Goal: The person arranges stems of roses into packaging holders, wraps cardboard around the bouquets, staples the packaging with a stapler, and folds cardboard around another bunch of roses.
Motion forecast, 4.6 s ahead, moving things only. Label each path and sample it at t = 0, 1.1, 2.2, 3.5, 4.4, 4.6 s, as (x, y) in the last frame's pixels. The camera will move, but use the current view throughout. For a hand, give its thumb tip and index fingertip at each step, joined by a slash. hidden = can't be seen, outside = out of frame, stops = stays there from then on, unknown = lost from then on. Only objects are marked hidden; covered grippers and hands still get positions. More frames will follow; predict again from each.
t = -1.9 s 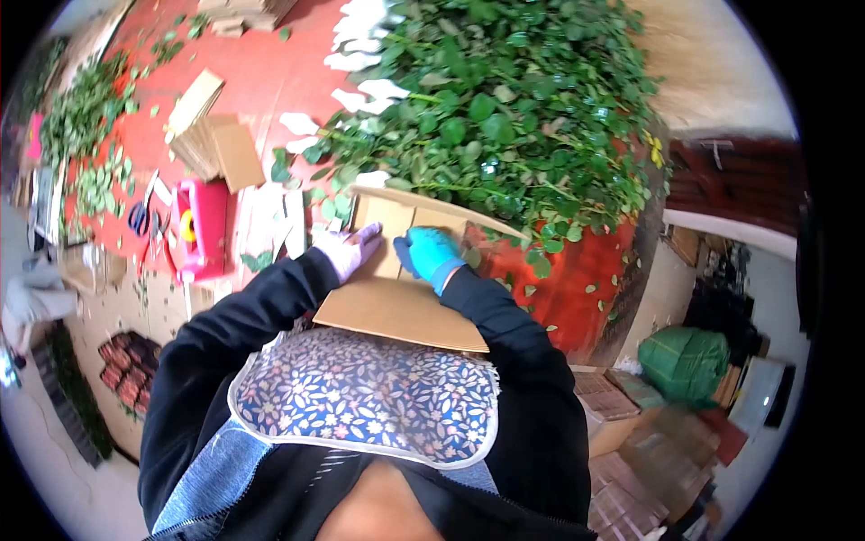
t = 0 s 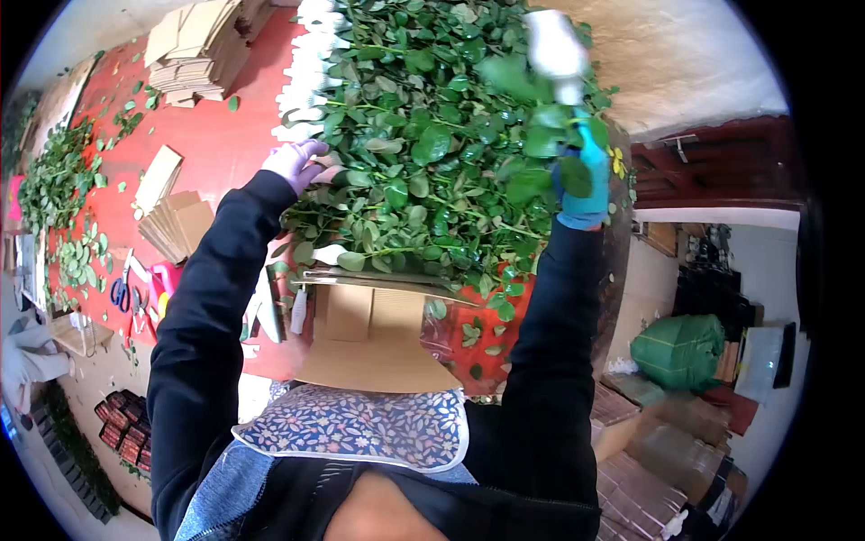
bunch of roses with white-netted buds: (557, 115) (411, 193) (503, 151) (533, 202) (609, 207) (633, 249)
left hand: (314, 168)/(323, 150) (352, 178)/(372, 159) (317, 157)/(326, 147) (354, 173)/(369, 168) (264, 259)/(278, 269) (287, 314)/(308, 312)
right hand: (556, 131)/(546, 106) (418, 189)/(404, 160) (509, 167)/(509, 129) (572, 201)/(569, 171) (527, 245)/(513, 212) (522, 289)/(505, 258)

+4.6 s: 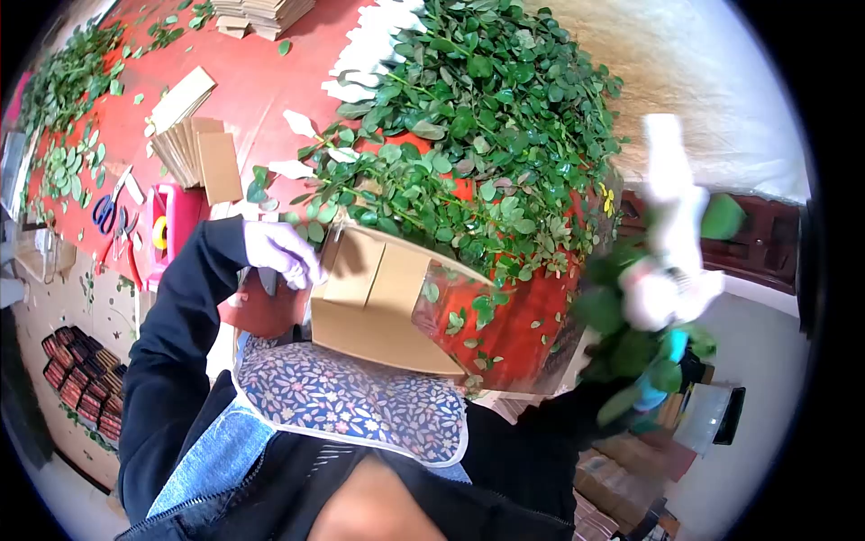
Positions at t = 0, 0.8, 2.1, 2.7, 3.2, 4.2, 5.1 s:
bunch of roses with white-netted buds: (654, 304) (432, 296) (388, 285) (387, 281) (391, 281) (387, 280) (385, 276)
left hand: (297, 275)/(318, 276) (336, 294)/(343, 287) (348, 285)/(358, 269) (327, 267)/(350, 253) (341, 260)/(355, 255) (337, 275)/(365, 247) (364, 253)/(363, 247)
right hand: (559, 313)/(555, 281) (450, 300)/(447, 283) (399, 286)/(394, 265) (397, 282)/(394, 256) (409, 282)/(403, 262) (406, 267)/(400, 241) (401, 272)/(396, 247)

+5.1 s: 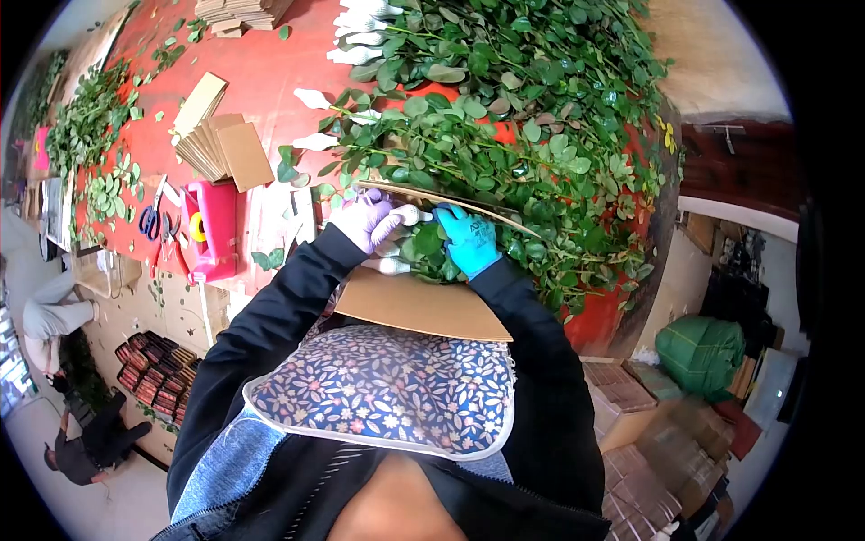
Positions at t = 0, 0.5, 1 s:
left hand: (398, 222)/(397, 215) (360, 215)/(369, 209) (371, 205)/(366, 199)

